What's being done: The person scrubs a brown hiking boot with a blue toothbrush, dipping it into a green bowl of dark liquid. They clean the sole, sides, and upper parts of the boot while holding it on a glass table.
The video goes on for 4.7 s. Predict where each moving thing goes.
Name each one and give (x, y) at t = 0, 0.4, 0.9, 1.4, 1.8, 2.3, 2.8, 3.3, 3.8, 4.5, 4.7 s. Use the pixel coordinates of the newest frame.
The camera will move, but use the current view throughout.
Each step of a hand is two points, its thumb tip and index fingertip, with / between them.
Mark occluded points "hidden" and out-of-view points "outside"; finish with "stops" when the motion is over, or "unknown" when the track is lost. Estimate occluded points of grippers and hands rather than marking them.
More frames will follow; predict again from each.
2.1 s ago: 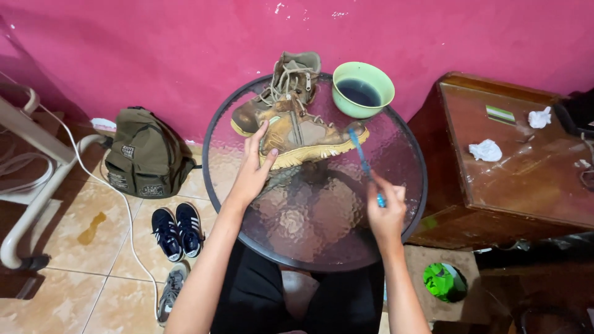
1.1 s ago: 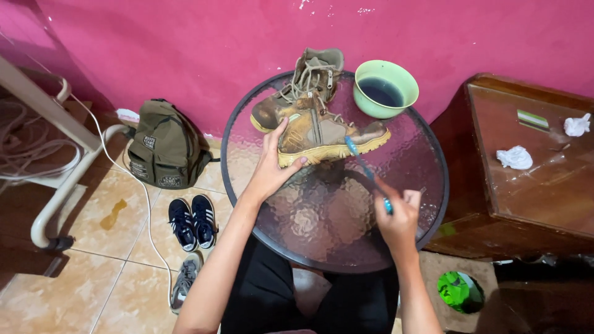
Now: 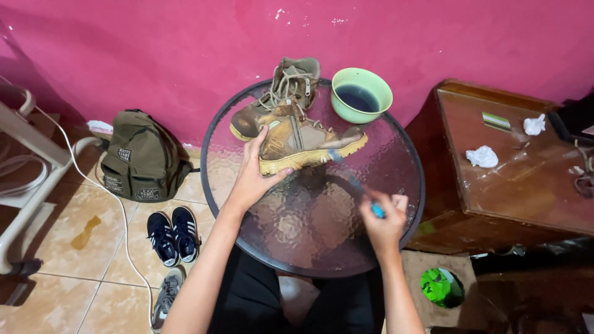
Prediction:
blue toothbrush: (356, 184) (378, 175) (376, 170) (374, 172) (380, 171) (364, 175) (370, 165) (367, 171) (368, 171) (367, 159) (368, 170)
right hand: (364, 200)/(368, 193) (383, 192)/(384, 185) (382, 184)/(382, 176) (377, 188)/(380, 179) (382, 181)/(386, 175) (366, 191)/(369, 187) (373, 179)/(372, 169) (368, 185)/(370, 178) (371, 188)/(371, 182) (367, 168)/(366, 164) (370, 183)/(371, 177)

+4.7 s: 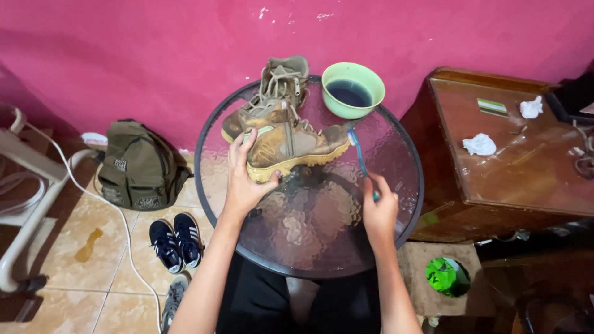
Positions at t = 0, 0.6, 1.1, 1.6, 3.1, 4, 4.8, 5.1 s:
blue toothbrush: (363, 166) (356, 178) (343, 177) (316, 188) (318, 199) (310, 185) (315, 175) (308, 171)
left hand: (280, 174)/(256, 130) (280, 173)/(254, 129) (283, 171)/(250, 128) (286, 179)/(260, 129) (284, 189)/(273, 136) (282, 187)/(268, 134) (283, 184)/(267, 134) (281, 185)/(263, 132)
right hand: (365, 179)/(366, 173) (357, 198)/(359, 190) (345, 199)/(348, 189) (322, 208)/(323, 199) (329, 216)/(330, 212) (321, 197)/(321, 186) (328, 188)/(328, 182) (323, 185)/(316, 171)

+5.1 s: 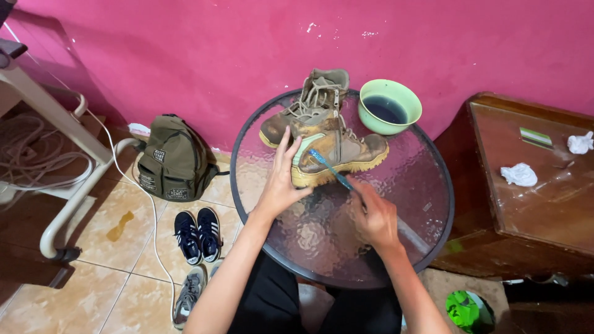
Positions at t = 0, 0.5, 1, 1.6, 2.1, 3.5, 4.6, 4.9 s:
blue toothbrush: (341, 178) (344, 177) (335, 183) (344, 177) (341, 184) (341, 187) (357, 176) (351, 181)
left hand: (312, 189)/(303, 135) (314, 189)/(302, 136) (311, 190)/(303, 136) (312, 188)/(306, 138) (314, 183)/(295, 135) (316, 180)/(295, 136) (323, 177)/(313, 148) (320, 174)/(307, 144)
right hand: (353, 194)/(348, 179) (357, 197)/(352, 187) (345, 205)/(344, 199) (357, 194)/(351, 188) (353, 201)/(350, 198) (352, 201)/(345, 193) (362, 196)/(361, 185) (358, 202)/(355, 191)

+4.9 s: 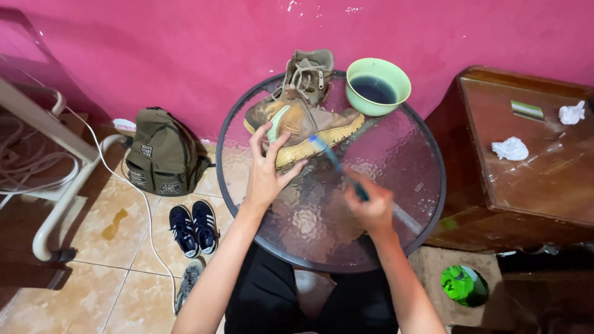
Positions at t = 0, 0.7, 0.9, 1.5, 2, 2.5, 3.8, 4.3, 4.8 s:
blue toothbrush: (339, 167) (346, 162) (338, 168) (332, 174) (334, 178) (339, 180) (332, 184) (329, 182) (339, 179)
right hand: (346, 188)/(343, 176) (355, 182)/(351, 170) (347, 189)/(341, 178) (343, 193)/(337, 185) (350, 198)/(342, 188) (350, 198)/(345, 192) (345, 202)/(338, 195) (344, 200)/(336, 192) (346, 196)/(343, 188)

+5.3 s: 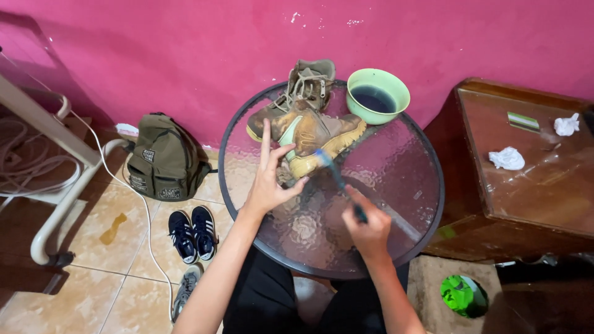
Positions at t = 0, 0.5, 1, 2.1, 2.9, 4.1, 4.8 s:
brown hiking boot: (319, 136) (322, 137) (321, 141) (333, 148) (337, 155) stops
blue toothbrush: (341, 184) (334, 184) (350, 182) (346, 187) (339, 189) (333, 198) (341, 197)
left hand: (308, 178)/(296, 144) (311, 179)/(292, 134) (304, 175)/(309, 149) (307, 173)/(293, 140) (318, 187)/(302, 142) (315, 185)/(304, 145) (317, 187)/(306, 148)
right hand: (352, 206)/(348, 192) (343, 204)/(340, 195) (358, 204)/(355, 193) (354, 206)/(352, 196) (346, 209)/(345, 204) (339, 219)/(337, 204) (349, 218)/(345, 203)

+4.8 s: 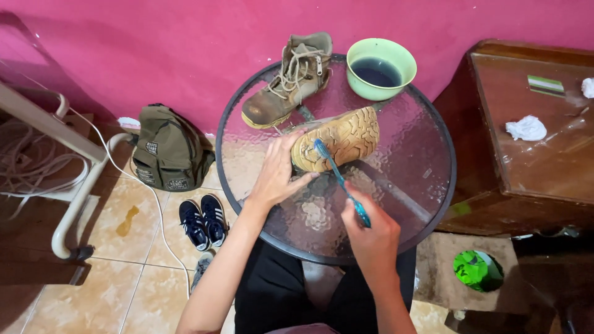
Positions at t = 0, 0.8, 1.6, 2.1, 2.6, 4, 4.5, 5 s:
blue toothbrush: (343, 183) (332, 197) (324, 201) (336, 188) (339, 198) (347, 167) (350, 167) (329, 190)
right hand: (352, 204)/(347, 189) (340, 222)/(337, 204) (329, 225)/(327, 205) (340, 212)/(340, 193) (341, 220)/(342, 205) (348, 185)/(348, 171) (354, 188)/(353, 170) (337, 214)/(334, 196)

